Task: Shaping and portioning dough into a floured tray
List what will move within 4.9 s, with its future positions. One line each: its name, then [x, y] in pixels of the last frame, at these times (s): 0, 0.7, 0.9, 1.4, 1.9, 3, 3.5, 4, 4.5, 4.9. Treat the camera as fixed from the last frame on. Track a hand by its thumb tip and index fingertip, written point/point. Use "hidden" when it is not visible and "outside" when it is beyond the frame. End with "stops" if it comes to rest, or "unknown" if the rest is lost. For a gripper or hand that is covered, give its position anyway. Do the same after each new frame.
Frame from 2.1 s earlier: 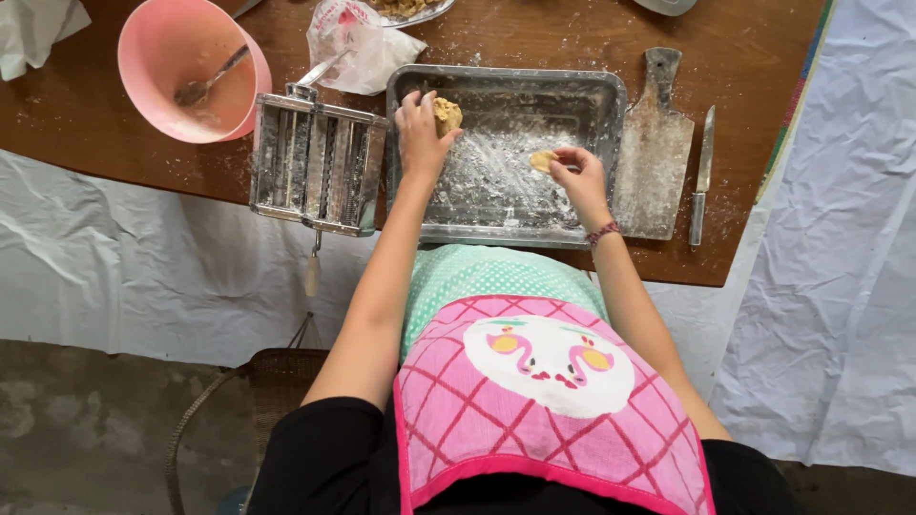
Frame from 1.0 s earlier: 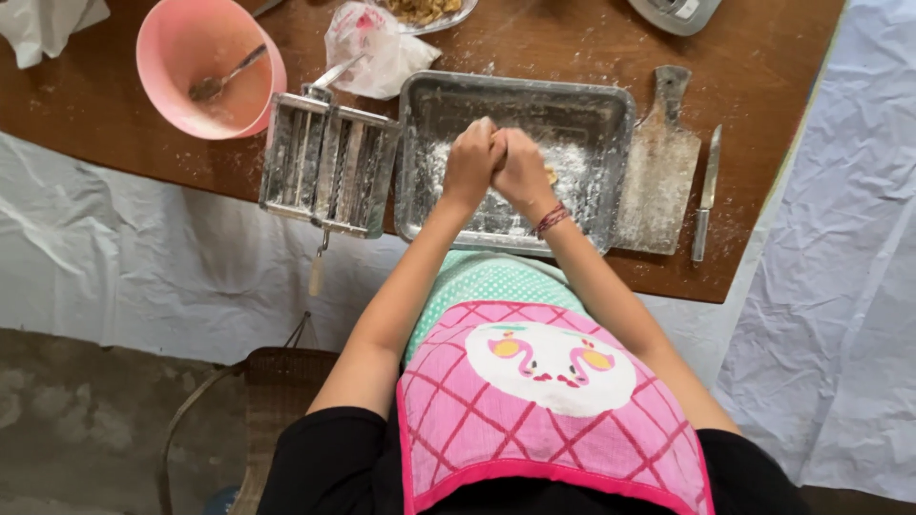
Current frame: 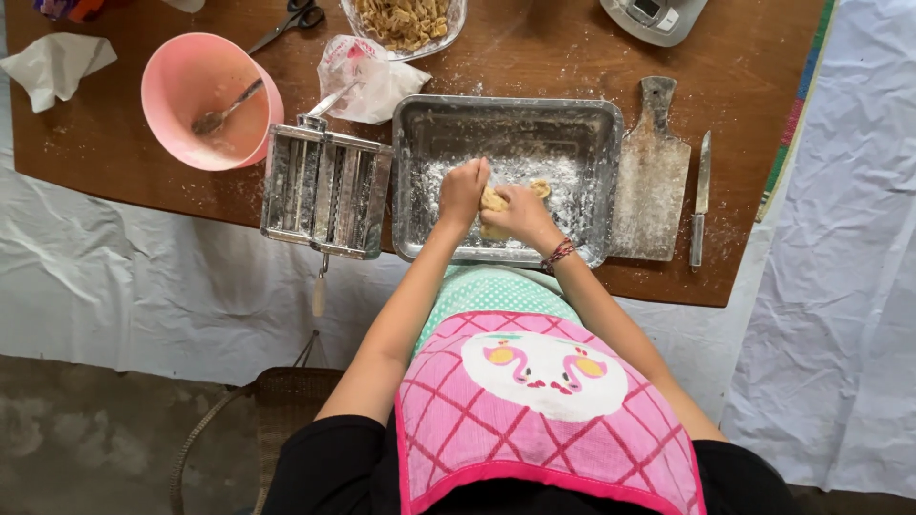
large dough lump: [494, 209] [496, 217] [505, 196] [467, 156] [474, 163] [471, 156] [461, 160] [459, 154] [467, 160] [471, 164]
small dough piece: hidden hidden hidden hidden [504, 165] [507, 147] [513, 156] [519, 158] [547, 157] [547, 157]
left hand: [490, 160]/[481, 181] [459, 159]/[459, 181] [426, 146]/[435, 174] [482, 161]/[485, 153] [471, 176]/[493, 164] [521, 161]/[509, 171] [520, 178]/[509, 168] [512, 155]/[503, 177] [481, 176]/[454, 148] [484, 190]/[458, 133]
right hand: [477, 220]/[496, 213] [486, 227]/[495, 217] [484, 211]/[503, 206] [479, 168]/[479, 141] [512, 169]/[500, 152] [520, 145]/[513, 143] [523, 148]/[513, 152] [527, 162]/[532, 144] [582, 169]/[589, 144] [505, 176]/[506, 164]

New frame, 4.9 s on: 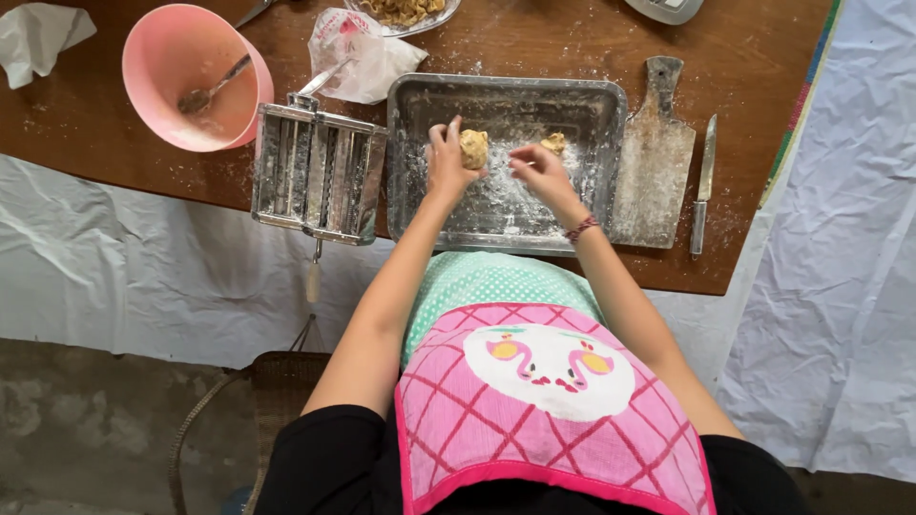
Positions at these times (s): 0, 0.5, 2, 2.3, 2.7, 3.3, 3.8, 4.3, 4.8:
large dough lump: [472, 149] [478, 153] [471, 157] [446, 150] [428, 160] stops
small dough piece: hidden hidden [493, 171] [530, 160] [543, 144] [539, 146] [520, 154] [533, 159] [535, 149]
left hand: [486, 175]/[459, 115] [499, 156]/[495, 136] [477, 159]/[472, 155] [475, 166]/[447, 132] [551, 159]/[547, 130] [542, 138]/[540, 143] [490, 110]/[499, 113] [438, 164]/[430, 162] [489, 146]/[474, 154]
right hand: [508, 161]/[509, 149] [484, 175]/[480, 142] [494, 173]/[487, 164] [548, 149]/[538, 150] [530, 151]/[544, 143] [526, 158]/[539, 132] [514, 162]/[515, 148] [530, 159]/[533, 148] [534, 152]/[539, 130]

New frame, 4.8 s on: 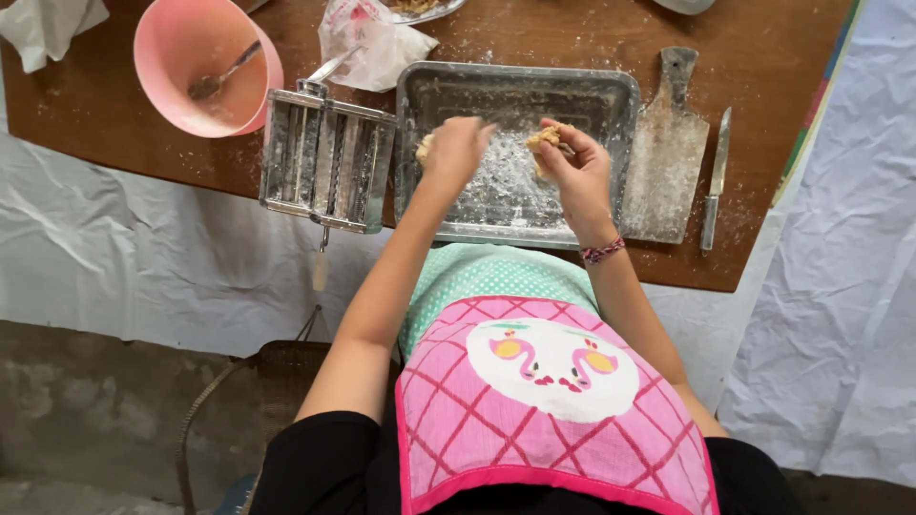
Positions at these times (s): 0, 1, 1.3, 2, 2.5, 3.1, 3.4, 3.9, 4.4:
large dough lump: [426, 149] [426, 149] [426, 149] [426, 149] [426, 149] [426, 149] [426, 149] [446, 151] [462, 157]
small dough piece: [542, 139] [569, 127] [560, 142] [554, 126] [563, 137] [532, 143] stops
left hand: [496, 137]/[481, 145] [558, 133]/[560, 129] [556, 136]/[558, 132] [562, 137]/[557, 110] [554, 131]/[558, 124] [518, 133]/[532, 133] [457, 140]/[458, 137] [458, 168]/[447, 134] [479, 177]/[477, 130]
right hand: [542, 142]/[547, 119] [563, 134]/[583, 110] [551, 160]/[559, 131] [567, 142]/[580, 108] [579, 136]/[572, 126] [542, 131]/[541, 124] [528, 140]/[530, 129] [484, 164]/[479, 146] [468, 165]/[468, 148]

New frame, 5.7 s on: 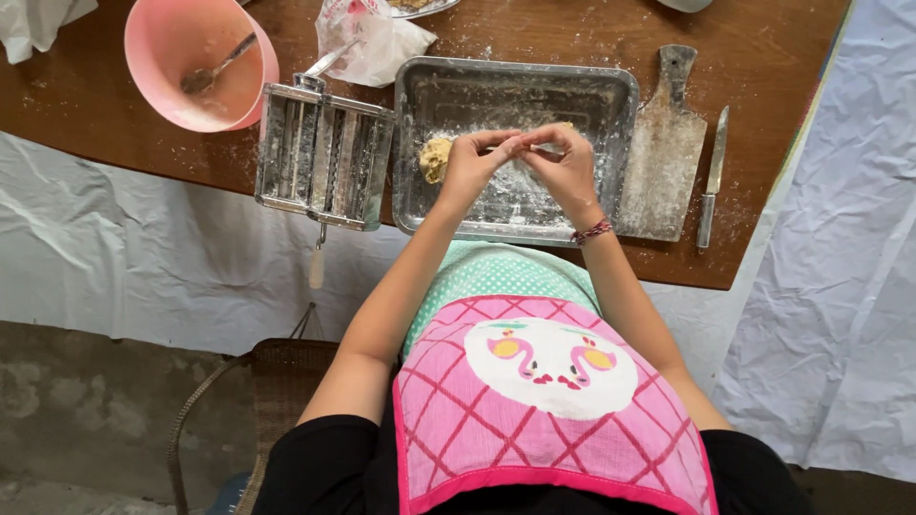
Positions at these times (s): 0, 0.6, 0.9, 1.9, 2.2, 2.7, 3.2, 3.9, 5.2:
large dough lump: [435, 157] [435, 157] [435, 157] [446, 155] [466, 158] [489, 174] [479, 174] [455, 154] [443, 160]
small dough piece: [524, 143] [531, 132] [531, 135] [576, 172] stops
small dough piece: hidden hidden hidden hidden hidden hidden [497, 176] [530, 159] [537, 142]
left hand: [520, 142]/[519, 130] [527, 132]/[524, 114] [532, 136]/[532, 125] [452, 171]/[446, 143] [490, 174]/[479, 141] [500, 185]/[493, 182] [496, 178]/[480, 177] [465, 168]/[447, 136] [540, 152]/[523, 127]
right hand: [513, 148]/[523, 139] [524, 133]/[531, 122] [547, 121]/[534, 127] [574, 164]/[579, 159] [542, 164]/[547, 149] [492, 183]/[498, 170] [493, 185]/[494, 175] [525, 163]/[528, 146] [542, 133]/[542, 132]

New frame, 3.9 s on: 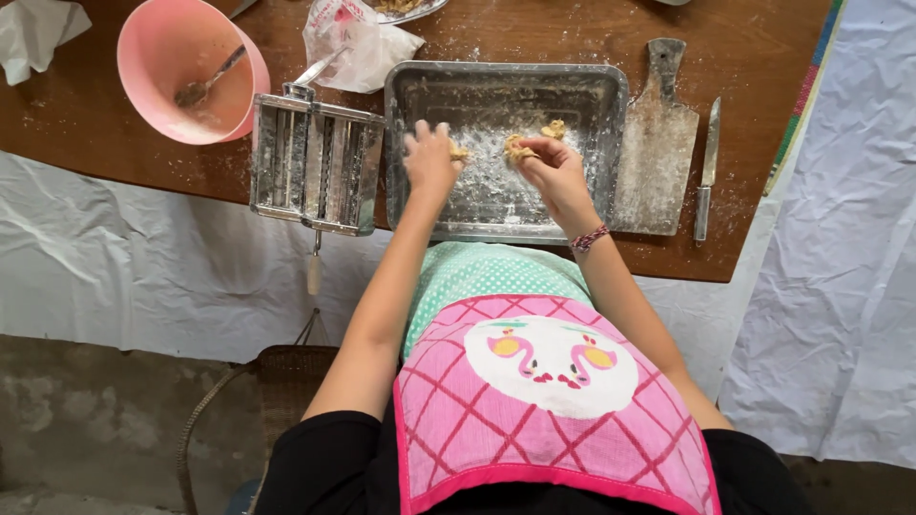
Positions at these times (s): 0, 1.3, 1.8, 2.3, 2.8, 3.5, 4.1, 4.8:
large dough lump: [449, 152] [434, 157] [441, 148] [464, 162] [474, 168] [455, 162] [429, 157] [429, 157]
small dough piece: [521, 153] [526, 136] [502, 181] hidden hidden hidden [513, 184] [513, 184]
small dough piece: hidden hidden hidden hidden [490, 171] [493, 179] [517, 142] [529, 130]
left hand: [460, 166]/[440, 134] [531, 145]/[513, 121] [459, 162]/[443, 131] [474, 185]/[467, 149] [481, 182]/[483, 159] [461, 172]/[449, 150] [527, 166]/[524, 129] [535, 129]/[530, 121]
right hand: [517, 157]/[519, 140] [532, 126]/[532, 126] [501, 177]/[503, 171] [472, 184]/[471, 151] [482, 180]/[487, 166] [484, 187]/[479, 177] [513, 134]/[523, 142] [535, 120]/[530, 117]

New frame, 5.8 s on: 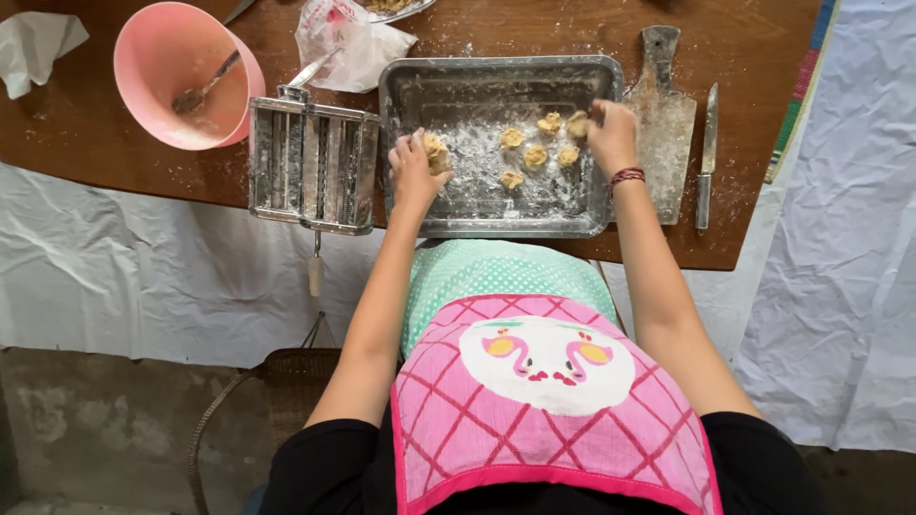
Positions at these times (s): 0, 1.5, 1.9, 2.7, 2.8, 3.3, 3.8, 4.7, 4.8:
large dough lump: [432, 152] [469, 163] [443, 156] [424, 157] stops
small dough piece: hidden [483, 166] [483, 177] [504, 136] [508, 133] [506, 122] [508, 125] [502, 130] [512, 125]
left hand: [450, 176]/[420, 131] [478, 160]/[472, 158] [462, 163]/[436, 140] [494, 121]/[506, 134] [505, 121]/[508, 117] [496, 115]/[499, 103] [506, 117]/[508, 108] [509, 135]/[500, 102] [492, 127]/[486, 97]
right hand: [586, 121]/[588, 106] [477, 186]/[483, 179] [486, 170]/[485, 167] [509, 142]/[513, 128] [512, 136]/[506, 137] [510, 127]/[518, 113] [517, 127]/[514, 112] [504, 124]/[509, 115] [513, 113]/[514, 110]

